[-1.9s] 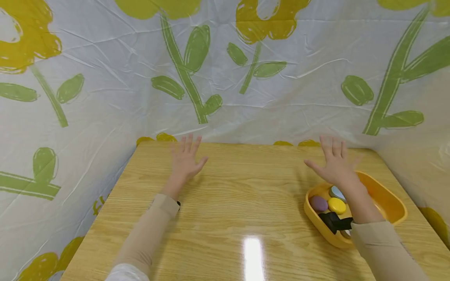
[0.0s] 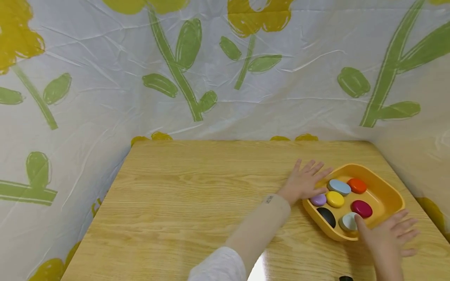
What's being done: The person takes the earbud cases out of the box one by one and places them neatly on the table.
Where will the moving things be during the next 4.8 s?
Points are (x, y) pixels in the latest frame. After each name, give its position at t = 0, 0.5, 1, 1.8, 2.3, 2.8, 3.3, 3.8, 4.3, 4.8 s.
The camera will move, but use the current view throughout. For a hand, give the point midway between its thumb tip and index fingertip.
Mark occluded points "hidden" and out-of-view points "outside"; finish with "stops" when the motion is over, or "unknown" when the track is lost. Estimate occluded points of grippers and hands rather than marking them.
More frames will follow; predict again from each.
yellow plastic box: (353, 201) (352, 202) (350, 201) (310, 191) (273, 186) (241, 189) (216, 196) (200, 203) (194, 210) (193, 211)
magenta round earbud case: (361, 208) (361, 208) (359, 207) (320, 191) (282, 183) (252, 183) (228, 188) (213, 194) (207, 200) (206, 199)
orange round earbud case: (356, 186) (356, 186) (354, 184) (309, 170) (269, 164) (238, 166) (213, 173) (199, 178) (193, 183) (194, 183)
yellow round earbud case: (335, 199) (335, 199) (333, 199) (297, 190) (263, 187) (233, 192) (210, 199) (195, 206) (188, 213) (188, 213)
lavender round earbud case: (319, 199) (319, 199) (316, 199) (284, 196) (251, 196) (223, 203) (200, 213) (184, 221) (177, 227) (177, 228)
light blue oval earbud case: (340, 187) (340, 187) (337, 186) (296, 177) (260, 175) (229, 179) (204, 186) (190, 193) (183, 198) (184, 199)
pale gray-green oval earbud case: (350, 222) (350, 222) (349, 220) (317, 208) (282, 199) (254, 200) (230, 204) (215, 212) (209, 219) (209, 221)
left hand: (338, 179) (332, 175) (330, 176) (291, 173) (254, 175) unknown
right hand: (386, 213) (390, 221) (387, 220) (346, 197) (306, 185) (274, 183) (249, 187) (234, 193) (227, 201) (224, 199)

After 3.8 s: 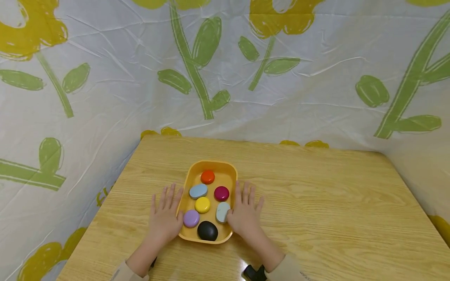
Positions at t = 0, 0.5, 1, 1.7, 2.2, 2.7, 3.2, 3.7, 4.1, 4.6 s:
yellow plastic box: (207, 201) (201, 208) stops
magenta round earbud case: (221, 194) (215, 199) (214, 199) (214, 199) (210, 202) (210, 197) (210, 192) (244, 175) (253, 182) (251, 184)
yellow round earbud case: (202, 205) (195, 211) stops
lavender round earbud case: (191, 219) (183, 224) stops
pale gray-green oval earbud case: (223, 212) (216, 219) stops
left hand: (190, 200) (182, 205) stops
right hand: (242, 194) (235, 202) (233, 200) (214, 192) (212, 199) (212, 200) (215, 190) (247, 174) (256, 181) (255, 185)

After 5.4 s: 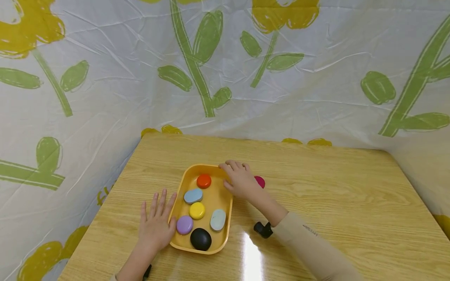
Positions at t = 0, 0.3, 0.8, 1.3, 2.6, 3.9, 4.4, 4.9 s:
orange round earbud case: (204, 181) (204, 181) (202, 180) (203, 181) (248, 168) (274, 183) stops
right hand: (229, 174) (211, 179) (207, 187) (209, 188) (250, 170) (277, 184) (273, 179) (227, 190)

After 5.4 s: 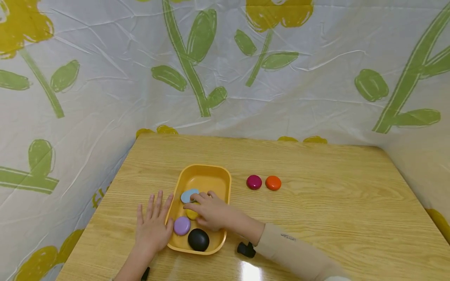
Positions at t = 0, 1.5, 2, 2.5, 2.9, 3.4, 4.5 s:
yellow round earbud case: (191, 213) (199, 203) (251, 174) (292, 180) (293, 186) (293, 187) (296, 186)
right hand: (197, 213) (204, 204) (253, 175) (294, 181) (296, 185) (297, 186) (223, 198)

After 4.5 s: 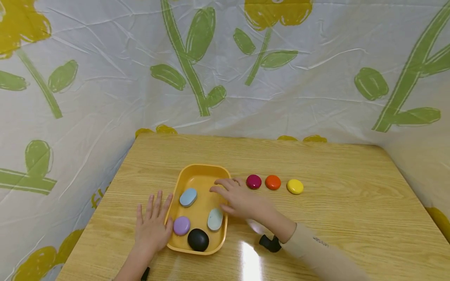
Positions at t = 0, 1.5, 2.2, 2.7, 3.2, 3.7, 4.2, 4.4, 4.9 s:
lavender round earbud case: (181, 226) (186, 221) (205, 198) (266, 178) (311, 180) (315, 189) stops
right hand: (223, 198) (192, 221) (211, 200) (271, 178) (316, 179) (322, 188) (318, 180) (297, 172) (232, 175)

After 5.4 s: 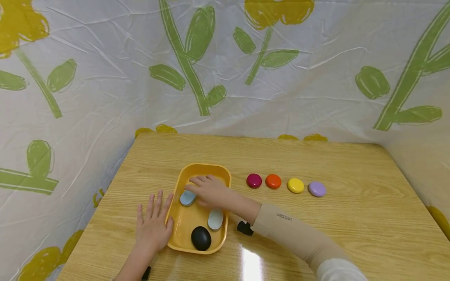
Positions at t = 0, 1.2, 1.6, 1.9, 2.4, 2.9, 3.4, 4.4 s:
light blue oval earbud case: (188, 197) (190, 200) (208, 182) (234, 178) (251, 191) (251, 198) (251, 197) (255, 197)
right hand: (199, 193) (195, 201) (213, 184) (238, 180) (254, 192) (256, 197) (252, 192) (217, 215)

